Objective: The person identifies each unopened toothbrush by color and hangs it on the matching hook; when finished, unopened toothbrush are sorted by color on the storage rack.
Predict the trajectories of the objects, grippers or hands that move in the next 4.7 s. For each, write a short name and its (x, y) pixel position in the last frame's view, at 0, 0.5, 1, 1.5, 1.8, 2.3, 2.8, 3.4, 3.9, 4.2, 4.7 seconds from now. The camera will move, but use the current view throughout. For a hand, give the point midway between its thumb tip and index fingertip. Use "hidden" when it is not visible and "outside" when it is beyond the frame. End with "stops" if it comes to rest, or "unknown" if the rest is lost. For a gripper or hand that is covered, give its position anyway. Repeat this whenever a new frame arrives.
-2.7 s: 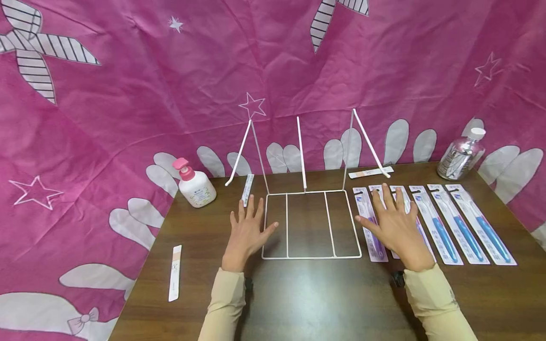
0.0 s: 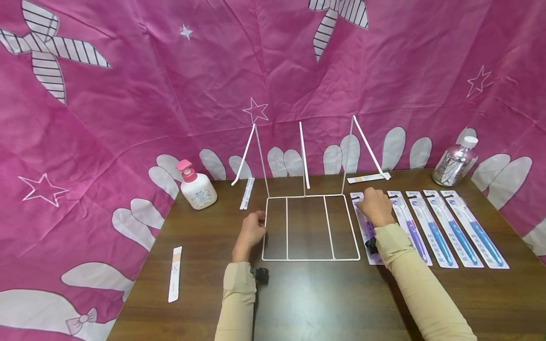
packaged purple toothbrush: (366, 227) (369, 225) (374, 218) (382, 209) (385, 208) (395, 216) (396, 223) (358, 226) (333, 226) (323, 227) (313, 222)
right hand: (361, 205) (366, 199) (372, 192) (382, 187) (389, 188) (402, 191) (404, 204) (364, 213) (336, 213) (324, 214) (312, 211)

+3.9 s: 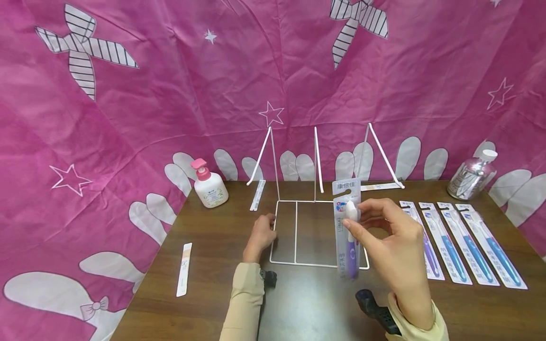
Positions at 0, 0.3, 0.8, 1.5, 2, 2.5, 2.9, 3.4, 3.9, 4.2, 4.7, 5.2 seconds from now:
packaged purple toothbrush: (347, 229) (337, 230) (327, 224) (322, 208) (320, 193) (319, 177) (317, 169) (315, 161) stops
right hand: (351, 216) (338, 217) (326, 214) (322, 201) (321, 186) (319, 169) (317, 158) (316, 148) (316, 148) (318, 153) (334, 176) (368, 193)

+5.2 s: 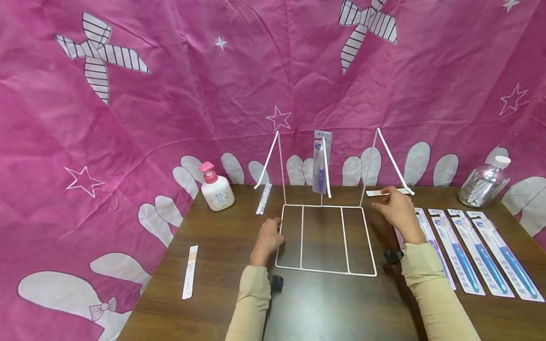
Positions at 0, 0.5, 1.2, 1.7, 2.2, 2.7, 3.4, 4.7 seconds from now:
packaged purple toothbrush: (404, 242) (404, 242) (405, 242) (408, 241) (414, 230) (416, 222) (419, 212) (395, 237)
right hand: (376, 198) (400, 216) (402, 221) (406, 218) (413, 210) (414, 203) (422, 192) (394, 206)

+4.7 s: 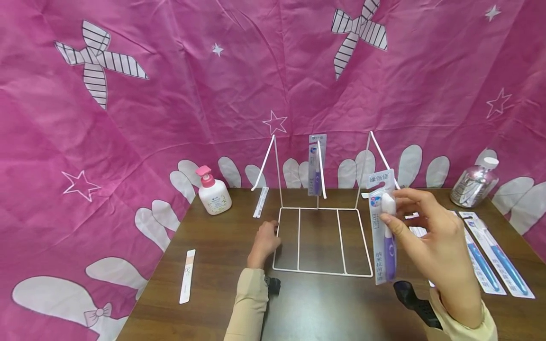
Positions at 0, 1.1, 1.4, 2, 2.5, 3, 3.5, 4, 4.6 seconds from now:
packaged purple toothbrush: (384, 228) (329, 229) (328, 225) (325, 209) (322, 190) (321, 179) (319, 174) stops
right hand: (386, 204) (331, 214) (328, 210) (327, 196) (325, 179) (322, 165) (321, 158) (321, 158) (327, 173)

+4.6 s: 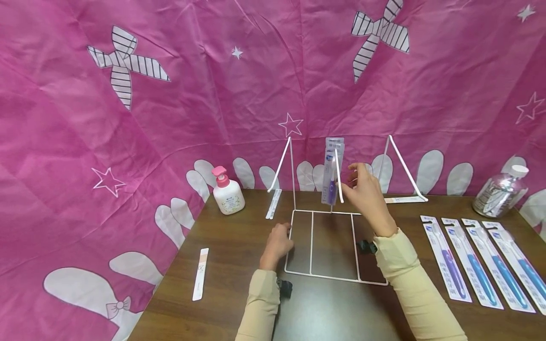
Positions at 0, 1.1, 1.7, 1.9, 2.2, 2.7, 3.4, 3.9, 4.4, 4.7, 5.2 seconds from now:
packaged purple toothbrush: (445, 258) (445, 258) (445, 258) (445, 258) (438, 250) (438, 250) (441, 250) (449, 244) (443, 226) (445, 218) (449, 217)
right hand: (343, 176) (402, 213) (432, 229) (433, 233) (433, 235) (438, 233) (445, 228) (451, 219) (452, 203) (453, 199) (465, 195)

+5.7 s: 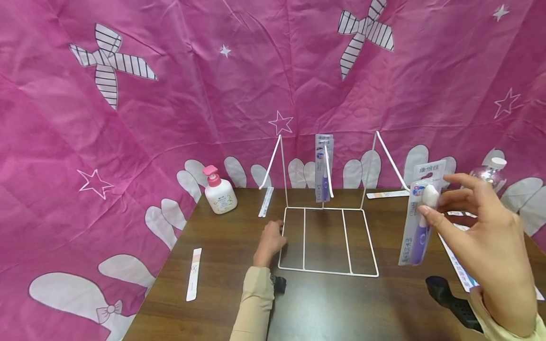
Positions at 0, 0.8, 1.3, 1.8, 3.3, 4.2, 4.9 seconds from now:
packaged purple toothbrush: (421, 214) (351, 229) (338, 229) (332, 217) (326, 180) stops
right hand: (433, 196) (353, 212) (339, 213) (333, 206) (328, 165) (327, 164) (350, 193)

